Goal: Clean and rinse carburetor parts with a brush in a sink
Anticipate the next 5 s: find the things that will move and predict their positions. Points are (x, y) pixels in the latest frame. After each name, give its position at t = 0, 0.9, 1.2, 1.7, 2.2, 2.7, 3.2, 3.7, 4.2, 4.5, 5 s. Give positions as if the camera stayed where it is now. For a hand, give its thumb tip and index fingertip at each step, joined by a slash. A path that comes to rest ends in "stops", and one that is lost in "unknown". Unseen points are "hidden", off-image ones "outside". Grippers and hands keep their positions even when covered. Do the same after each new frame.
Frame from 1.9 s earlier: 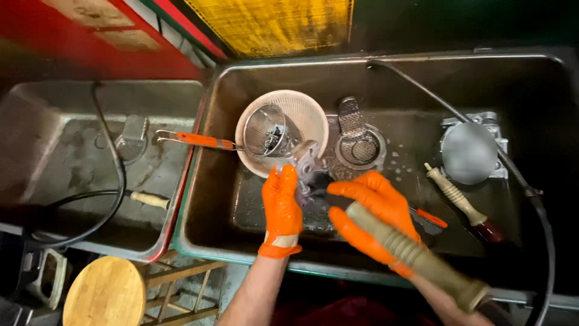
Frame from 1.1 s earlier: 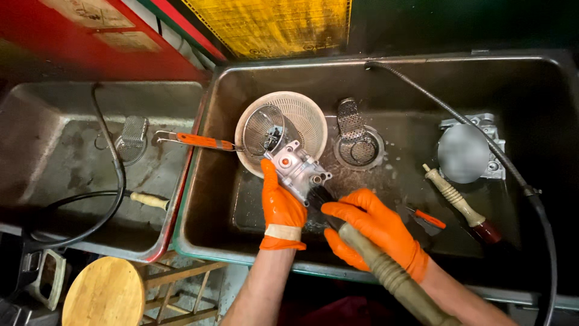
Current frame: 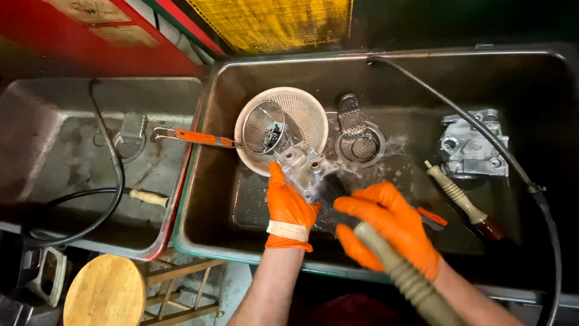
small metal carburetor bowl: (303, 169) (295, 170) (298, 173) (296, 178) (298, 180) (290, 178) (298, 181) (295, 182) (291, 180) (290, 181) (291, 190)
black-bristled brush on a hose: (391, 260) (389, 259) (390, 257) (395, 253) (400, 247) (403, 257) (390, 257) (390, 247) (398, 247) (400, 251) (408, 249)
left hand: (269, 165)/(291, 162) (267, 167)/(290, 156) (270, 166)/(293, 161) (262, 163)/(293, 147) (266, 158)/(289, 152) (241, 153)/(268, 141) (261, 164)/(280, 157) (258, 161)/(287, 167) (245, 163)/(263, 152) (245, 164)/(262, 155) (265, 188)/(256, 171)
right hand: (341, 229)/(341, 199) (342, 224)/(339, 196) (341, 219)/(338, 199) (343, 219)/(340, 195) (348, 216)/(344, 191) (342, 231)/(342, 197) (336, 228)/(331, 204) (347, 210)/(343, 182) (343, 224)/(338, 196) (347, 220)/(343, 194) (345, 226)/(343, 199)

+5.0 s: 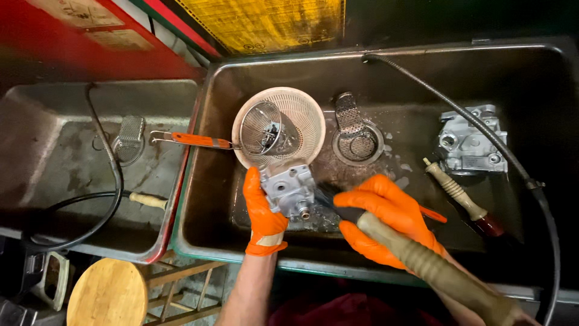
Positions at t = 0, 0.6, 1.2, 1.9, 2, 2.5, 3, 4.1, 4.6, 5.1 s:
small metal carburetor bowl: (289, 190) (300, 199) (306, 180) (310, 186) (306, 183) (306, 168) (296, 171) (300, 165) (304, 172) (303, 172)
black-bristled brush on a hose: (405, 249) (428, 241) (399, 256) (417, 241) (405, 249) (375, 257) (396, 235) (385, 262) (408, 241) (377, 265)
left hand: (263, 189)/(254, 172) (276, 183)/(283, 169) (281, 164)/(314, 153) (284, 166)/(302, 164) (280, 162)/(308, 166) (280, 159)/(310, 171) (257, 153)/(286, 140) (287, 159)/(288, 144) (295, 156)/(296, 140) (295, 156)/(294, 142)
right hand: (341, 226)/(339, 199) (351, 207)/(350, 179) (335, 227)/(334, 197) (349, 203)/(347, 177) (338, 215)/(339, 190) (319, 218)/(322, 189) (342, 204)/(327, 187) (329, 240)/(328, 198) (338, 211)/(341, 176) (321, 239)/(317, 207)

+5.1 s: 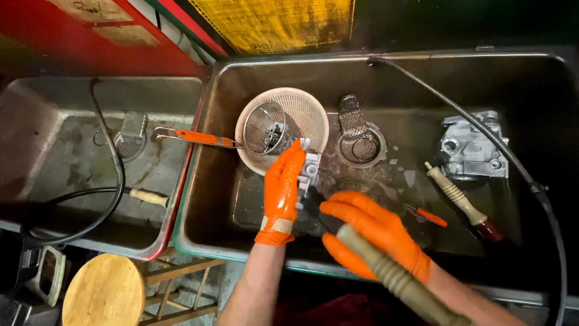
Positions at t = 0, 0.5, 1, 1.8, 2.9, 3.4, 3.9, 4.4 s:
black-bristled brush on a hose: (382, 265) (390, 253) (399, 244) (394, 247) (379, 261) (376, 267) (382, 267) (396, 254)
left hand: (301, 155)/(299, 141) (305, 156)/(303, 150) (300, 148)/(306, 138) (292, 147)/(306, 151) (296, 152)/(314, 157) (290, 150)/(317, 158) (289, 146)/(296, 136) (284, 152)/(301, 135)
right hand: (326, 239)/(323, 206) (337, 217)/(337, 188) (338, 207)/(340, 174) (335, 212)/(337, 180) (324, 229)/(324, 196) (327, 237)/(325, 207) (328, 236)/(328, 205) (331, 227)/(331, 198)

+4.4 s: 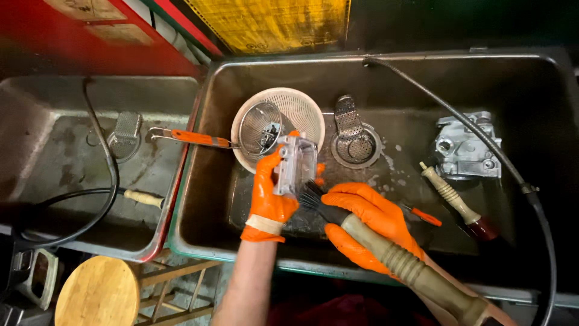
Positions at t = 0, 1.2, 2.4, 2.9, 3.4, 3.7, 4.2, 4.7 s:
small metal carburetor bowl: (297, 167) (305, 140) (257, 140) stops
large metal carburetor body: (468, 146) (468, 146) (483, 143) (473, 163) (400, 194) (367, 211) (355, 212) (363, 203)
black-bristled brush on a hose: (391, 254) (403, 252) (471, 258) (490, 255) (487, 234) (431, 216) (400, 204) (406, 195)
left hand: (280, 152)/(296, 135) (296, 153)/(311, 131) (471, 131)/(461, 107) (457, 134)/(429, 128) (382, 176)/(351, 178) (358, 188)/(331, 188) (337, 225)/(348, 175) (347, 223)/(344, 179)
right hand: (327, 227)/(327, 198) (378, 245)/(385, 219) (457, 243)/(461, 212) (467, 227)/(471, 200) (458, 200)/(449, 184) (400, 191)/(395, 185) (371, 189)/(367, 184) (379, 181)/(373, 176)

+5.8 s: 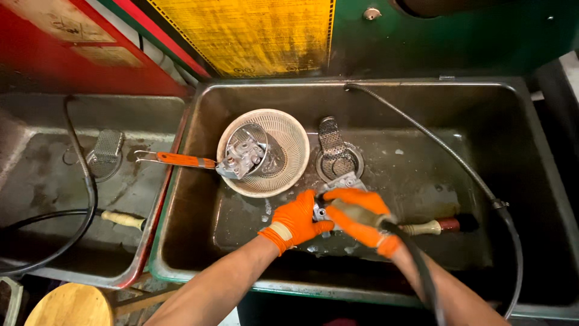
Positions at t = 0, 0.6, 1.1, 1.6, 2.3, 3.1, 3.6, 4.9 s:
black-bristled brush on a hose: (356, 213) (399, 191) (386, 197) (380, 208) (398, 188) (405, 197) (386, 221) (399, 195)
left hand: (333, 227)/(314, 202) (335, 229)/(317, 188) (334, 227)/(316, 192) stops
right hand: (325, 193)/(320, 190) (350, 192)/(351, 184) (354, 196)/(355, 182) (350, 207)/(344, 203) (358, 204)/(353, 192) (364, 225)/(361, 221) (358, 229)/(353, 215) (371, 205)/(370, 192)

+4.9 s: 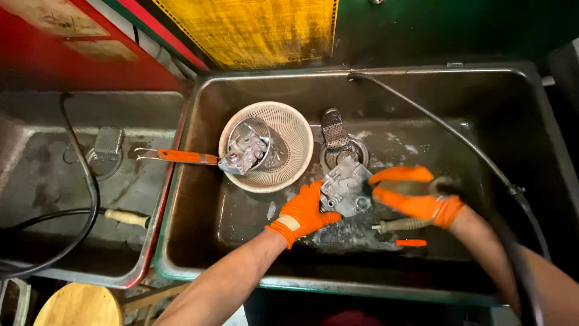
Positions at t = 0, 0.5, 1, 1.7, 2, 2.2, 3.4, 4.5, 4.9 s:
black-bristled brush on a hose: (405, 187) (414, 182) (411, 182) (386, 163) (377, 158) (379, 158) (398, 167) (388, 157) (366, 158)
right hand: (377, 198)/(376, 185) (392, 183)/(385, 183) (371, 192)/(361, 178) (354, 172)/(353, 163) (351, 172)/(351, 163) (350, 172)/(349, 165) (360, 175)/(360, 167) (355, 167)/(355, 156) (338, 174)/(336, 167)

